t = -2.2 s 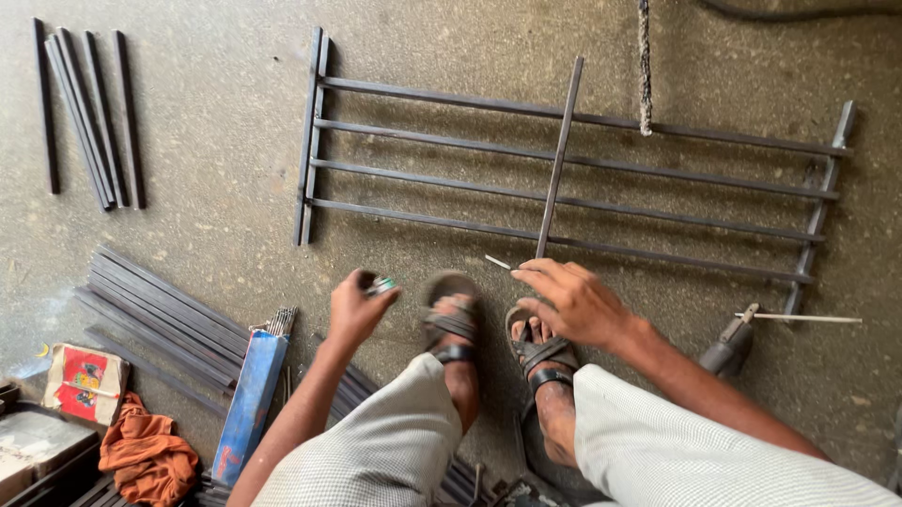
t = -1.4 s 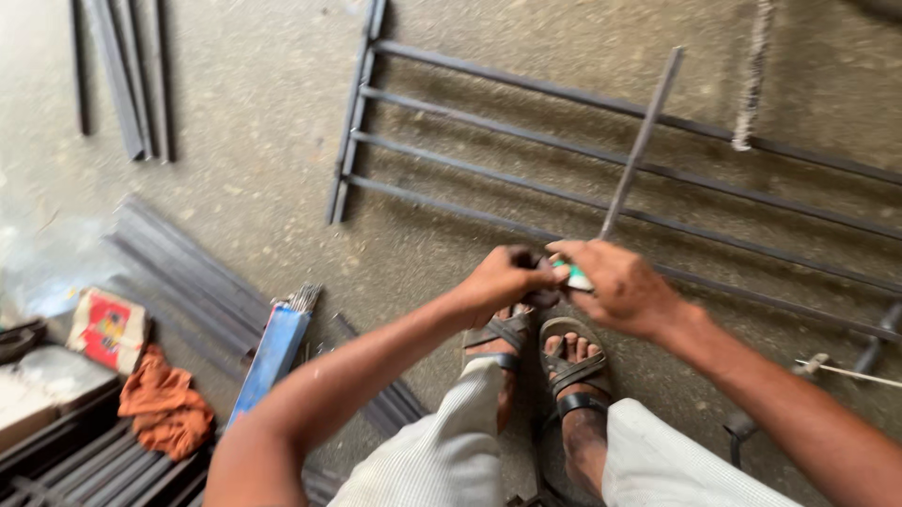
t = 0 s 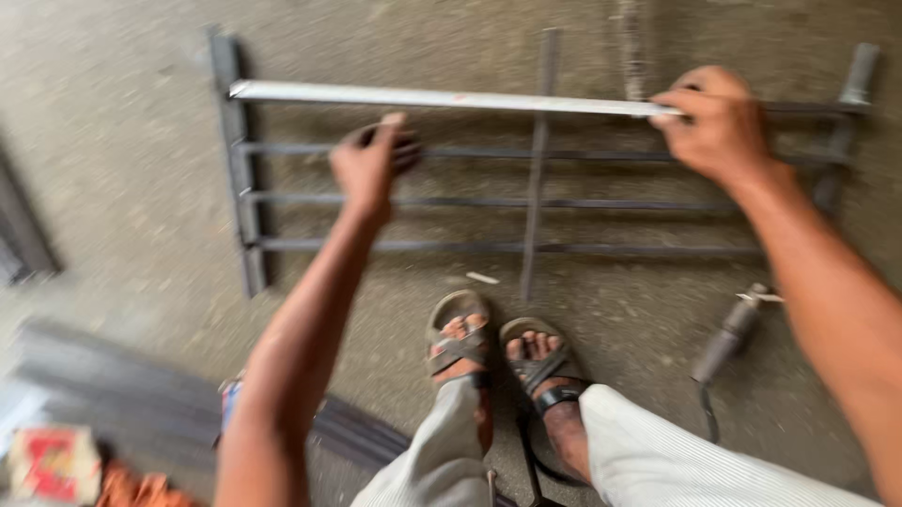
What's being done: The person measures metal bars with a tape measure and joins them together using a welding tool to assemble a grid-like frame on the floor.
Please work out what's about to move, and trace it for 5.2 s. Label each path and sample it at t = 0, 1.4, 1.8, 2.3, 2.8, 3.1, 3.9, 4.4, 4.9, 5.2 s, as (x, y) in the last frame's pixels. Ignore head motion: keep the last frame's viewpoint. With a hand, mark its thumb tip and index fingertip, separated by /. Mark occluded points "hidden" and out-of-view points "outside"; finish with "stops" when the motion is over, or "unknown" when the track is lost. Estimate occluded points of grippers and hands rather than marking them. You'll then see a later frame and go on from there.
white and green tape measure: (682, 101) (683, 82) (683, 78) (685, 78) (686, 77) (686, 77) (687, 78) (687, 77) (671, 117) (614, 230)
left hand: (395, 120)/(400, 127) (557, 149)/(554, 145) (559, 148)/(555, 144) (560, 148)/(553, 143) (559, 148)/(553, 143) (559, 148)/(554, 143) (560, 148)/(553, 142) (559, 148)/(553, 143) (534, 173)/(522, 163) (472, 288)/(468, 282)
right hand: (646, 110)/(647, 96) (641, 93)/(645, 82) (642, 93)/(645, 80) (644, 93)/(648, 80) (644, 92)/(648, 79) (644, 92)/(648, 80) (645, 95)/(651, 81) (644, 93)/(649, 79) (635, 133)/(636, 121) (589, 245)/(588, 234)

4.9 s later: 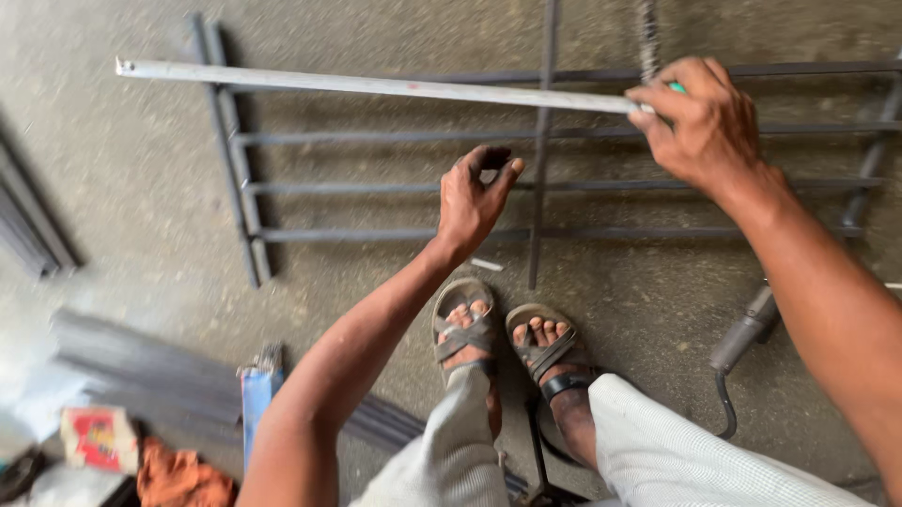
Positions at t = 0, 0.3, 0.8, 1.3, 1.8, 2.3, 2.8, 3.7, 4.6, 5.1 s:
white and green tape measure: (672, 96) (609, 224) (436, 288) (584, 286) (605, 274) (611, 264) (611, 264) (605, 339) (561, 455) (544, 412)
short square metal bar: (543, 138) (543, 138) (543, 138) (543, 138) (537, 180) (540, 177) (541, 180) (548, 185) (548, 185) (552, 193)
left hand: (519, 164)/(508, 152) (456, 288)/(454, 280) (448, 359)/(443, 347) (473, 342)/(472, 335) (522, 311)/(518, 297) (531, 306)/(529, 297) (533, 307)/(532, 298) (489, 321)/(488, 310) (536, 346)/(528, 342) (574, 237)/(549, 243)
right hand: (632, 115)/(633, 101) (582, 240)/(581, 228) (423, 297)/(424, 291) (564, 300)/(561, 287) (585, 288)/(583, 275) (590, 279)/(589, 266) (589, 279)/(588, 267) (584, 342)/(590, 332) (546, 437)/(561, 418) (532, 389)/(548, 384)

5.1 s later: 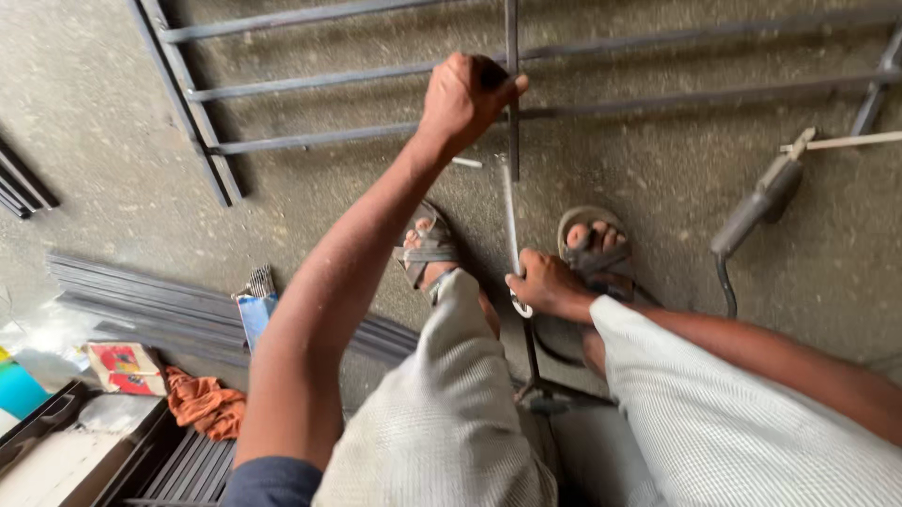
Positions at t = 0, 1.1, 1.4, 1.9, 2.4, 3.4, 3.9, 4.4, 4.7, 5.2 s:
white and green tape measure: (523, 301) (497, 285) (485, 288) (477, 288) stops
short square metal bar: (512, 39) (499, 63) (496, 65) (492, 64) (491, 68) (493, 66) stops
left hand: (531, 78)/(505, 95) (493, 94)/(485, 100) (485, 96)/(478, 101) (468, 102)/(464, 99) (466, 105)/(460, 99) (465, 99)/(457, 100) (464, 98)/(452, 95) stops
right hand: (510, 279)/(528, 273) (490, 261)/(512, 262) (479, 266)/(499, 267) (468, 269)/(489, 268) stops

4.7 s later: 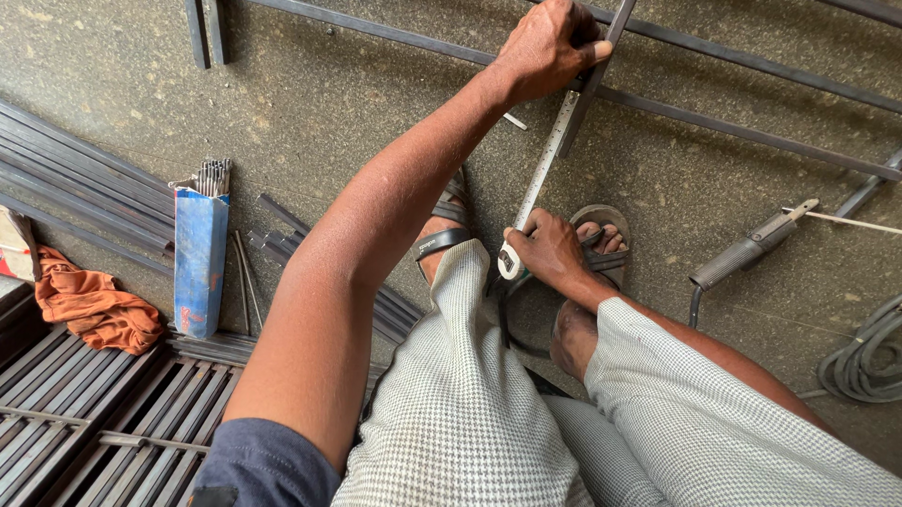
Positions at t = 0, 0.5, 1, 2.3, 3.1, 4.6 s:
white and green tape measure: (510, 259) (510, 260) (511, 265) (516, 288) (775, 252) (723, 230)
short square metal bar: (620, 20) (621, 19) (623, 17) outside outside outside
welding electrode holder with rod: (748, 249) (748, 249) (748, 249) (748, 249) (748, 249) (866, 296)
left hand: (616, 42)/(596, 36) (617, 41)/(596, 31) (617, 43)/(599, 39) (452, 183)/(449, 176) (661, 118)/(610, 137) outside
right hand: (509, 235)/(529, 241) (510, 235)/(529, 241) (508, 239)/(527, 244) (509, 263)/(527, 251) (783, 248)/(810, 238) outside

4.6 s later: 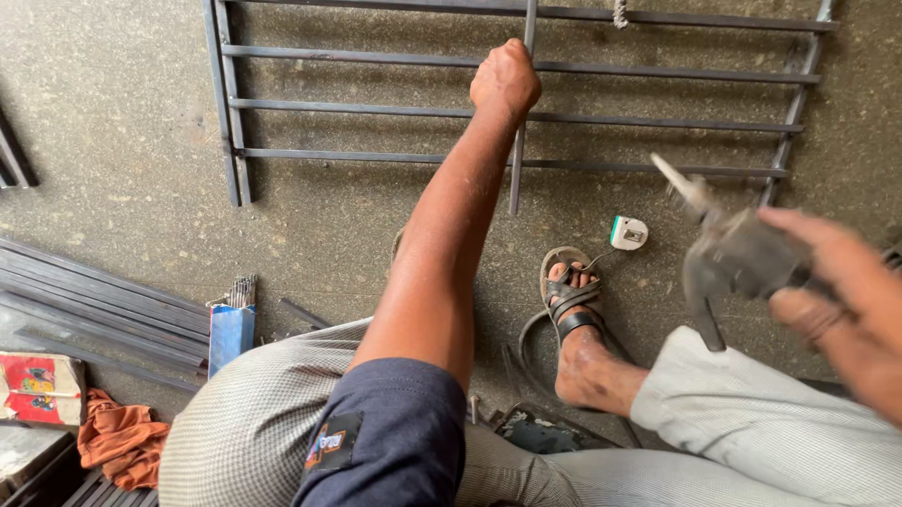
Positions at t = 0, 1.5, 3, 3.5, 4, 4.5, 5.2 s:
welding electrode holder with rod: (754, 253) (503, 250) (502, 246) stops
left hand: (519, 71)/(518, 61) (515, 71)/(509, 60) (518, 68)/(511, 57) (520, 72)/(513, 59) (522, 71)/(515, 57) (519, 68)/(513, 55) (554, 71)/(524, 58)
right hand: (760, 284)/(757, 227) (490, 252)/(511, 214) (493, 251)/(514, 215) (496, 250)/(518, 214) (501, 250)/(523, 210) (495, 253)/(513, 215) (496, 252)/(514, 213)

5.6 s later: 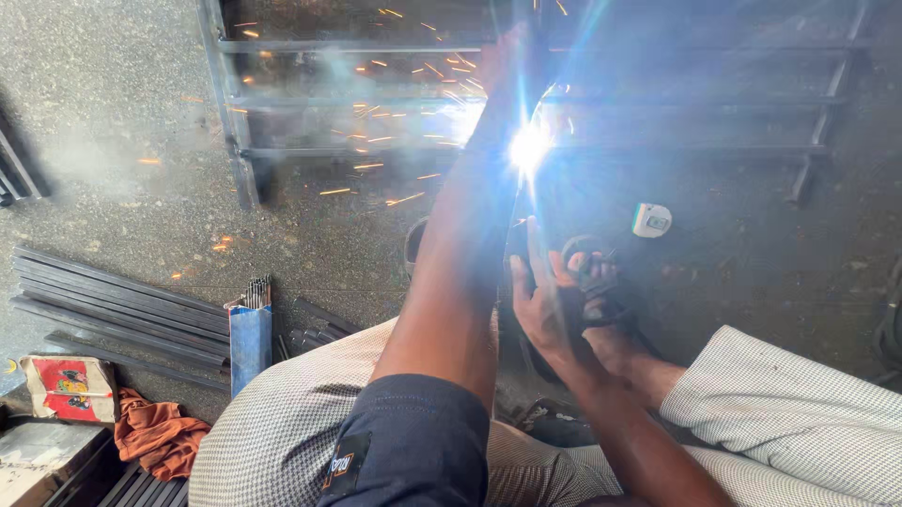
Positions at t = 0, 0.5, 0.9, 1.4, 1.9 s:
welding electrode holder with rod: (520, 248) (565, 245) (745, 261) (751, 257) (755, 274)
left hand: (551, 54)/(534, 42) (530, 53)/(522, 39) (533, 60)/(520, 47) stops
right hand: (519, 263)/(535, 228) (562, 255)/(590, 229) (731, 249)/(737, 271) (735, 255)/(777, 278) (626, 220)/(676, 202)

